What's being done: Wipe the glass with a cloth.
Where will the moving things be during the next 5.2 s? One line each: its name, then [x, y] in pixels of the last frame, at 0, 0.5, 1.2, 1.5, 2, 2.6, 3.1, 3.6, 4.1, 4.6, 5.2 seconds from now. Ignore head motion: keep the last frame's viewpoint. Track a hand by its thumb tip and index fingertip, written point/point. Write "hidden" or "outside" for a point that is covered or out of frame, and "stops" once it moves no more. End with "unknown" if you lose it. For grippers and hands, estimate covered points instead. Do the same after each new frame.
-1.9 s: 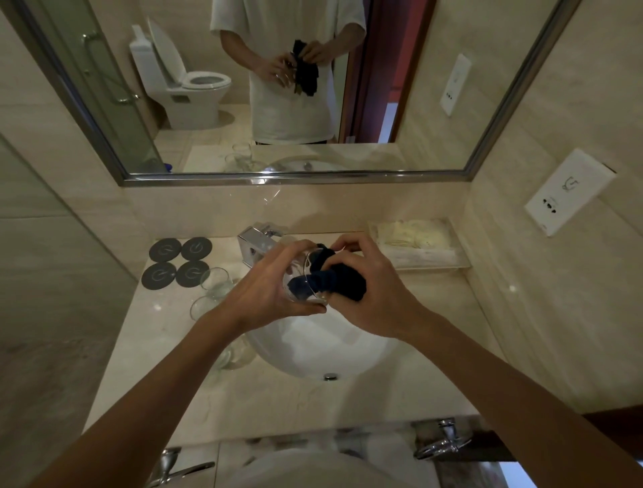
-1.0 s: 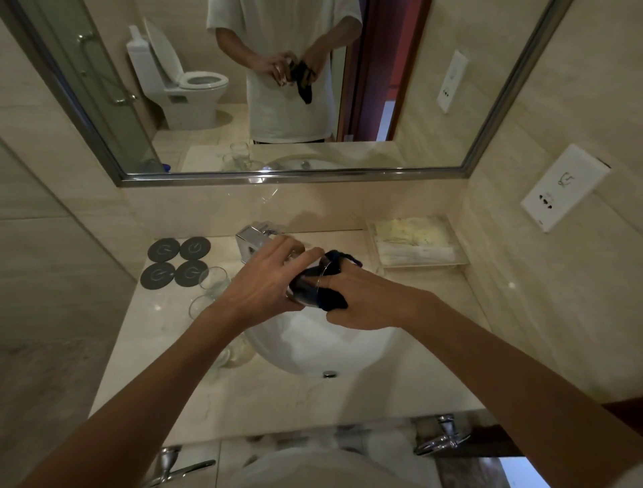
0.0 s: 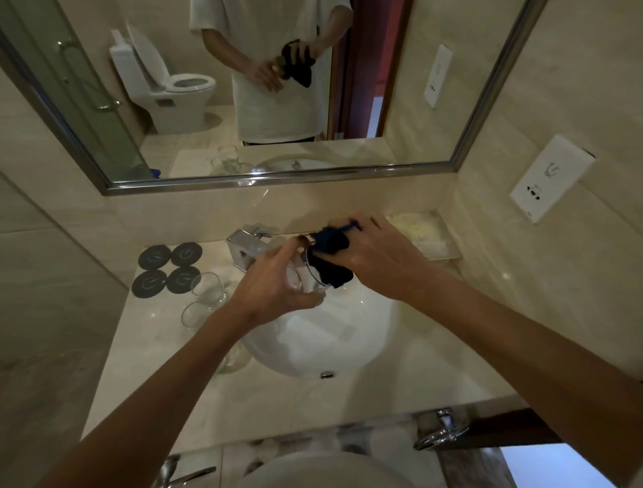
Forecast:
clear drinking glass: [304, 270] [377, 300] [427, 321] [429, 326] [426, 329] [432, 330] stops
clear drinking glass: [230, 357] [230, 357] [230, 357] [230, 357] [230, 357] [230, 357] [218, 354] [207, 352] [234, 333] [286, 313] [286, 278]
dark navy cloth: [331, 257] [439, 281] [503, 303] [505, 305] [495, 302] [376, 279] [265, 295] [240, 313] [284, 301] [345, 280] [333, 294]
left hand: [325, 292]/[313, 242] [395, 327]/[382, 281] [442, 340]/[436, 304] [444, 343]/[439, 309] [447, 352]/[436, 309] [329, 313]/[325, 305] [230, 347]/[206, 325] [220, 366]/[200, 342] [253, 341]/[230, 310] [307, 294]/[296, 306] [301, 271]/[284, 267]
right hand: [350, 247]/[320, 242] [442, 287]/[437, 274] [503, 305]/[497, 295] [506, 309]/[504, 294] [495, 306]/[496, 292] [375, 279]/[377, 279] [264, 299]/[269, 296] [239, 315]/[244, 315] [282, 303]/[285, 296] [343, 282]/[345, 280] [329, 264]/[338, 289]

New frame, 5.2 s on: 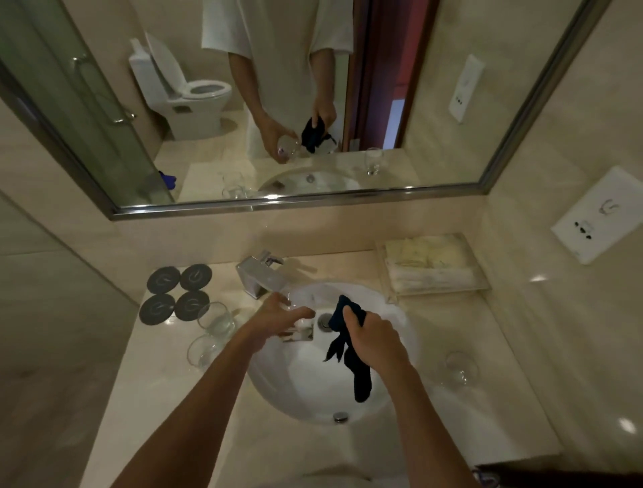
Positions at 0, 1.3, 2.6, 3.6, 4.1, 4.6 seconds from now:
clear drinking glass: [297, 318] [287, 321] [284, 294] stops
dark navy cloth: [349, 340] [338, 354] [296, 305] [299, 304] [310, 310] [308, 330]
left hand: [314, 312]/[295, 304] [304, 320]/[272, 295] [286, 278]/[258, 281] [295, 287]/[281, 273] [310, 286]/[296, 281] [293, 280]/[294, 280]
right hand: [345, 307]/[355, 333] [339, 316]/[350, 352] [312, 288]/[284, 284] [305, 274]/[309, 275] [321, 274]/[315, 271] [307, 275]/[296, 290]

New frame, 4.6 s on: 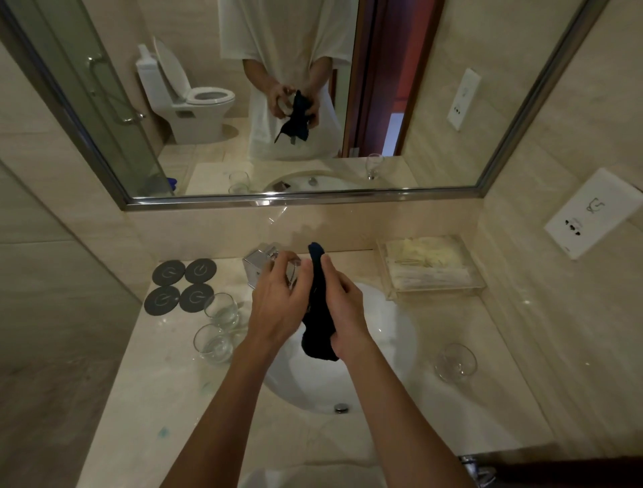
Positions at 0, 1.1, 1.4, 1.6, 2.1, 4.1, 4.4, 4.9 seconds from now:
clear drinking glass: [298, 277] [306, 281] [306, 286] [300, 274] [304, 269] [326, 261] [323, 256] [321, 277]
dark navy cloth: [318, 310] [325, 295] [322, 303] [319, 321] [321, 316] [343, 307] [328, 311] [345, 281]
left hand: [306, 260]/[306, 263] [300, 249]/[314, 263] [300, 251]/[316, 268] [308, 253]/[315, 260] [306, 251]/[314, 254] [313, 230]/[319, 225] [337, 240]/[325, 234] [342, 257]/[337, 270]
right hand: [320, 257]/[308, 273] [308, 277]/[327, 254] [316, 266]/[320, 257] [329, 257]/[320, 269] [338, 252]/[324, 275] [361, 243]/[333, 264] [351, 248]/[320, 263] [367, 237]/[342, 240]

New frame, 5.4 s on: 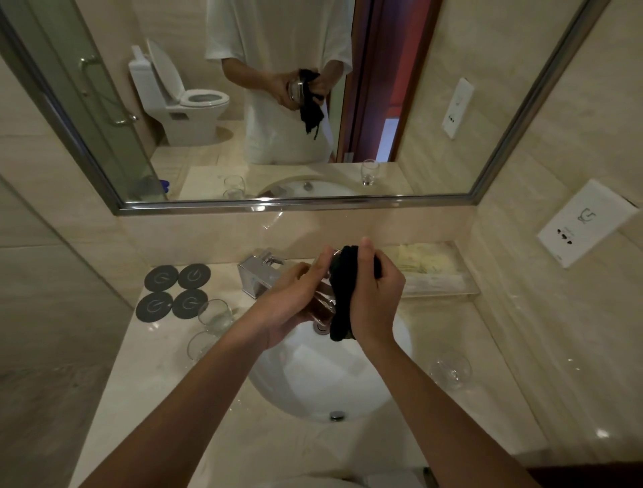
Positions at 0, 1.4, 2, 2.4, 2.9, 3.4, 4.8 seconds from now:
clear drinking glass: [323, 292] [305, 291] [313, 290] [300, 293] [297, 293] [314, 301] [286, 302]
dark navy cloth: [346, 287] [329, 298] [331, 313] [320, 297] [318, 301] [335, 338] [338, 280]
left hand: [334, 246]/[339, 278] [295, 234]/[300, 253] [315, 263]/[313, 280] [299, 258]/[308, 286] [296, 268]/[293, 291] [324, 291]/[320, 282] [276, 290]/[288, 302]
right hand: [363, 241]/[352, 272] [327, 269]/[321, 257] [331, 265]/[325, 262] [298, 303]/[306, 270] [299, 289]/[315, 264] [321, 270]/[314, 297] [336, 241]/[325, 233]

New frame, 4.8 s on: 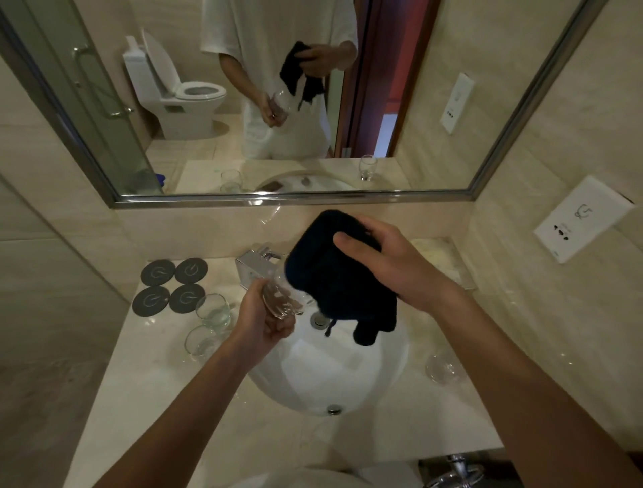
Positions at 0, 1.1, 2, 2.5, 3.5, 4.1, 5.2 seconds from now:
clear drinking glass: [284, 296] [293, 287] [306, 303] [304, 277] [293, 284] [300, 283] [295, 291]
dark navy cloth: [338, 274] [333, 287] [309, 286] [333, 320] [311, 278] [330, 328] [322, 320]
left hand: [275, 284]/[286, 296] [272, 265]/[284, 280] [286, 269]/[294, 298] [283, 247]/[287, 260] [285, 250]/[300, 272] [273, 250]/[288, 256] [277, 258]/[295, 299]
right hand: [336, 234]/[325, 226] [309, 284]/[314, 250] [301, 269]/[292, 266] [294, 275]/[287, 288] [296, 281]/[298, 232] [286, 280]/[286, 290] [300, 284]/[310, 282]

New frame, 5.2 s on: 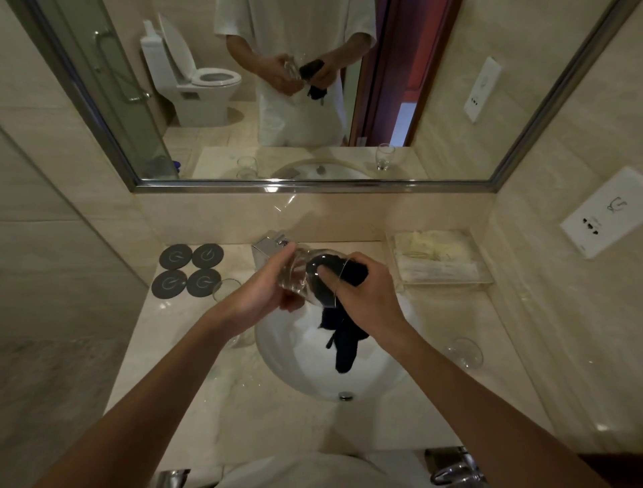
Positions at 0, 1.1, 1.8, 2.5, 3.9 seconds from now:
clear drinking glass: [314, 277] [328, 325] [314, 307] [317, 310] [317, 315]
dark navy cloth: [341, 307] [329, 309] [337, 308] [322, 298] [322, 306]
left hand: [298, 243]/[314, 285] [312, 292]/[325, 312] [300, 275]/[310, 284] [307, 269]/[314, 294] [308, 280]/[314, 306]
right hand: [319, 270]/[329, 268] [328, 291]/[314, 286] [315, 305]/[326, 271] [325, 287]/[315, 265] [327, 308]/[321, 276]

